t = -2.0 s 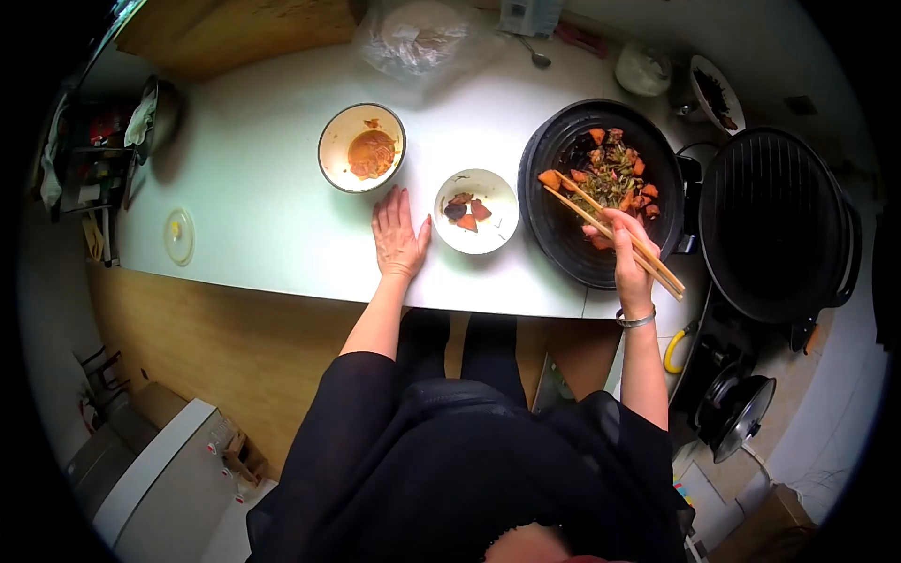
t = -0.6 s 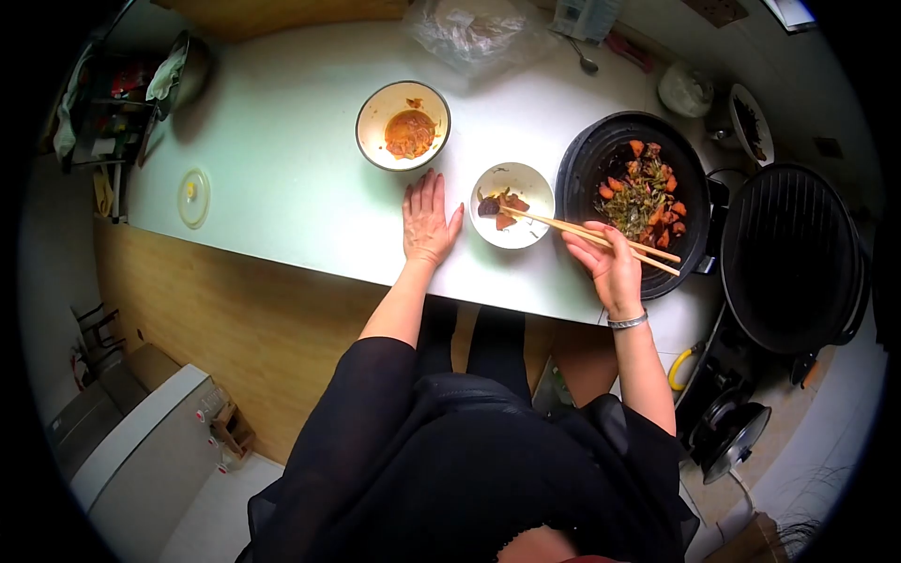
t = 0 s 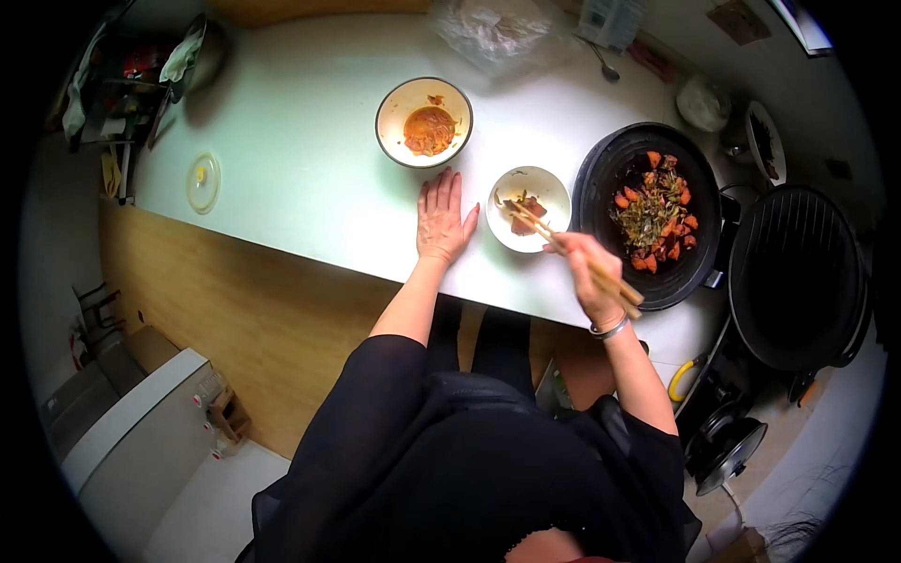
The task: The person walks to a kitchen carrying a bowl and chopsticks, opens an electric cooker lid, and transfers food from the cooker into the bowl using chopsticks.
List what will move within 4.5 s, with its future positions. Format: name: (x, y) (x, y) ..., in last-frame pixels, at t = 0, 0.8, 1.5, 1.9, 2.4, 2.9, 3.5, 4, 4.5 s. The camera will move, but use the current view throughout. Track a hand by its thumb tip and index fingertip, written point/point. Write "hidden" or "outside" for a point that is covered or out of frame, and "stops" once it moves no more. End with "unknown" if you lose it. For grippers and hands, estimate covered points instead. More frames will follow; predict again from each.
pair of wooden chopsticks: (574, 256) (679, 380) (725, 308) (677, 273) (689, 272) (682, 270) (676, 292) (709, 320) (683, 302)
right hand: (573, 248)/(562, 238) (765, 326)/(743, 339) (775, 320)/(762, 322) (682, 273)/(677, 257) (699, 268)/(688, 253) (690, 265)/(678, 253) (696, 300)/(674, 279) (717, 320)/(716, 305) (691, 301)/(686, 285)

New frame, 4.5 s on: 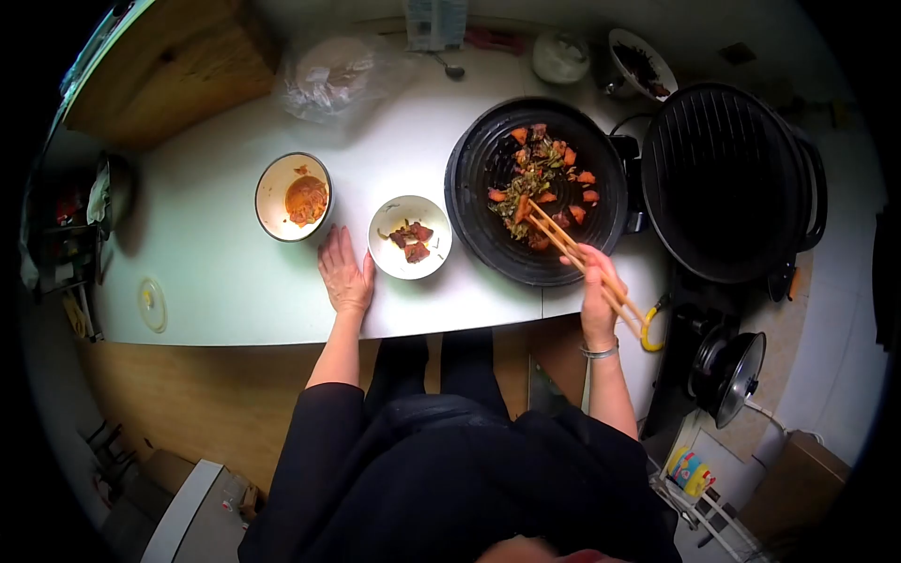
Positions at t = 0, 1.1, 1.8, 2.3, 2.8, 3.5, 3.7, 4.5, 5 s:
pair of wooden chopsticks: (586, 265) (616, 187) (581, 245) (571, 258) (577, 267) (574, 259) (574, 258) (593, 247) (614, 247)
clump of cooked green vegetables: (531, 180) (532, 190) (524, 199) (521, 199) (523, 201) (520, 202) (519, 200) (517, 203) (535, 198)
right hand: (593, 260)/(584, 246) (615, 175)/(608, 164) (588, 244)/(581, 226) (581, 257)/(579, 239) (574, 274)/(575, 254) (596, 265)/(584, 251) (601, 264)/(587, 251) (618, 244)/(598, 239) (640, 248)/(620, 242)

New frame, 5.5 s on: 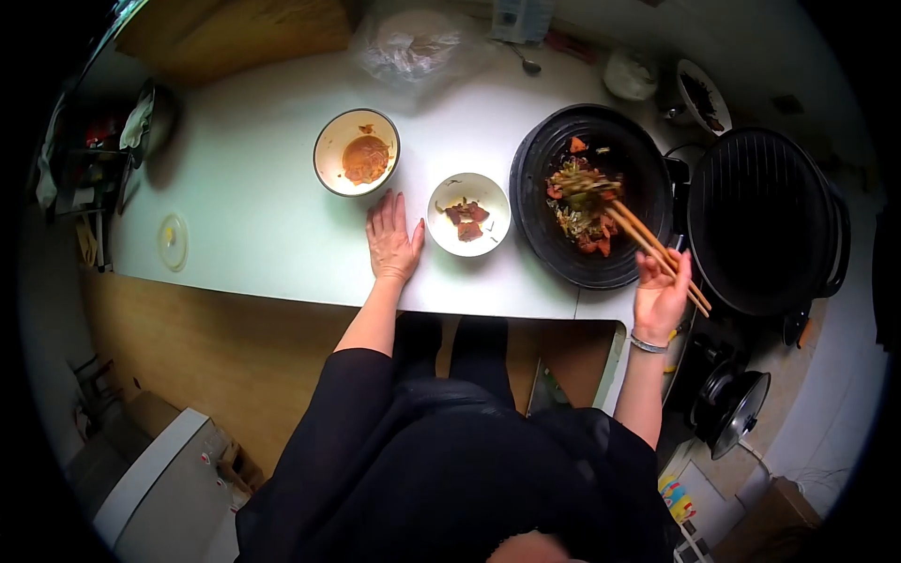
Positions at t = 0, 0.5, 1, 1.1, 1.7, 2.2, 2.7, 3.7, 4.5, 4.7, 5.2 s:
pair of wooden chopsticks: (656, 255) (556, 241) (549, 221) (547, 218) (510, 246) (542, 238) (548, 250) (629, 288) (561, 262) (587, 257) (564, 228)
clump of cooked green vegetables: (584, 187) (461, 208) (459, 213) (456, 217) (467, 211) stops
right hand: (687, 259)/(669, 252) (548, 232)/(541, 233) (550, 205)/(535, 214) (554, 201)/(538, 211) (497, 237)/(494, 235) (526, 224)/(520, 227) (537, 238)/(528, 237) (642, 281)/(627, 278) (577, 253)/(560, 253) (583, 245)/(571, 243) (546, 213)/(546, 209)

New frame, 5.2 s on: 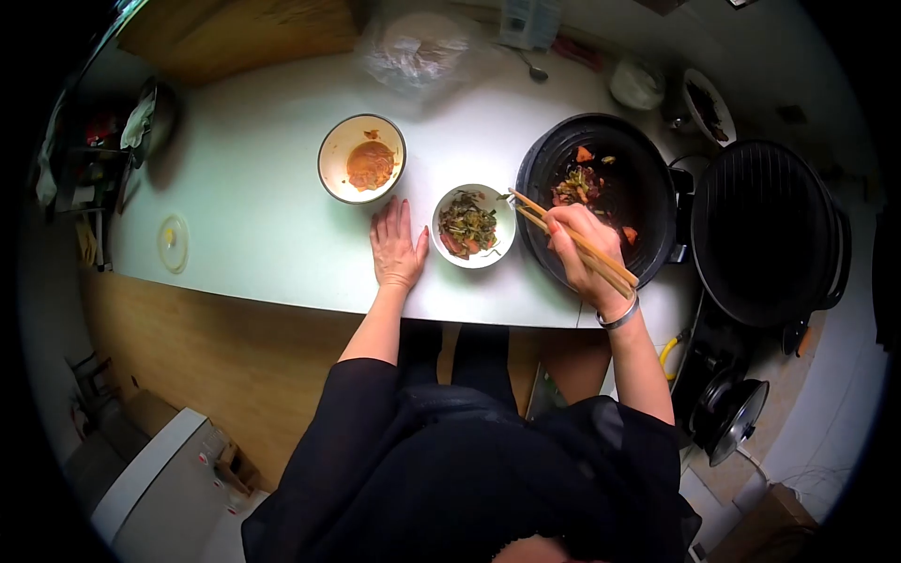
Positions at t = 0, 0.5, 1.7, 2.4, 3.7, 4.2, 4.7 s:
pair of wooden chopsticks: (572, 242) (552, 267) (643, 262) (650, 281) (586, 284) (641, 240) (655, 260)
right hand: (554, 227)/(554, 223) (534, 251)/(533, 248) (660, 257)/(640, 247) (658, 271)/(642, 264) (599, 277)/(580, 271) (648, 231)/(632, 224) (674, 251)/(651, 243)

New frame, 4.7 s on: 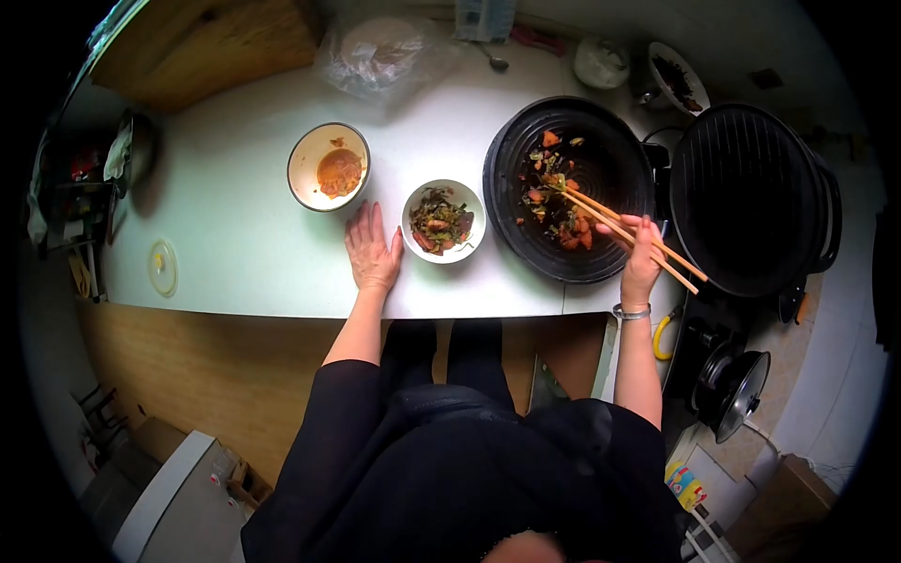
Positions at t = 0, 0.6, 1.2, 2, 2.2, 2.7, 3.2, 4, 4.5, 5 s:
pair of wooden chopsticks: (631, 236) (595, 227) (621, 215) (628, 205) (611, 159) (623, 207) (602, 238) (609, 191) (615, 225) (648, 268)
right hand: (649, 225)/(625, 220) (613, 207)/(591, 200) (629, 200)/(610, 199) (625, 193)/(618, 184) (608, 151)/(604, 141) (621, 198)/(613, 189) (601, 230)/(595, 216) (605, 184)/(602, 173) (619, 214)/(603, 208) (662, 263)/(646, 254)

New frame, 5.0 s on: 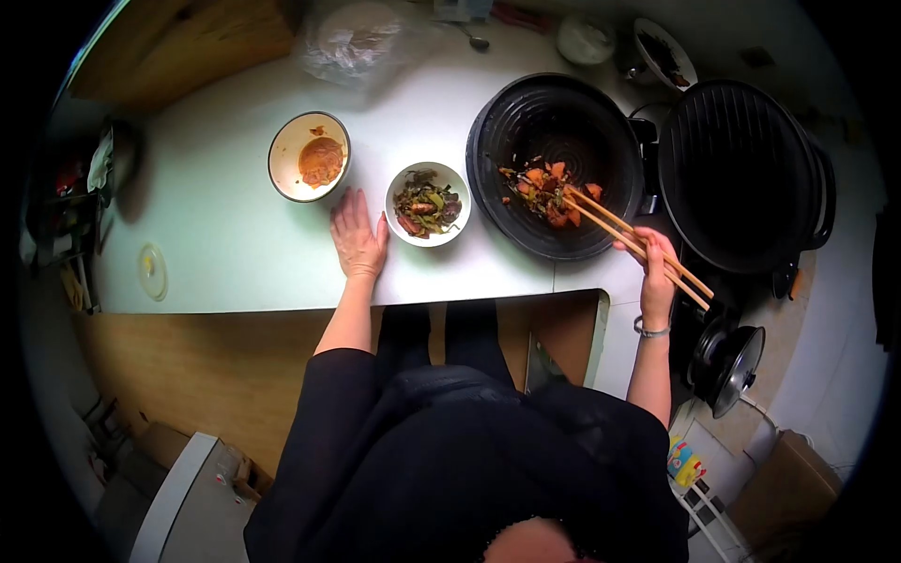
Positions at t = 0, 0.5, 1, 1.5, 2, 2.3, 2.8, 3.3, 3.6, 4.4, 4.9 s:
pair of wooden chopsticks: (638, 245) (628, 264) (563, 250) (599, 250) (606, 245) (606, 247) (594, 237) (589, 219) (591, 213) (525, 230) (527, 216)
right hand: (652, 240)/(635, 231) (637, 258)/(621, 252) (569, 245)/(548, 238) (608, 246)/(596, 239) (618, 238)/(600, 231) (627, 244)/(600, 234) (599, 231)/(586, 221) (592, 211)/(579, 206) (595, 199)/(577, 198) (527, 216)/(510, 220) (533, 195)/(512, 204)

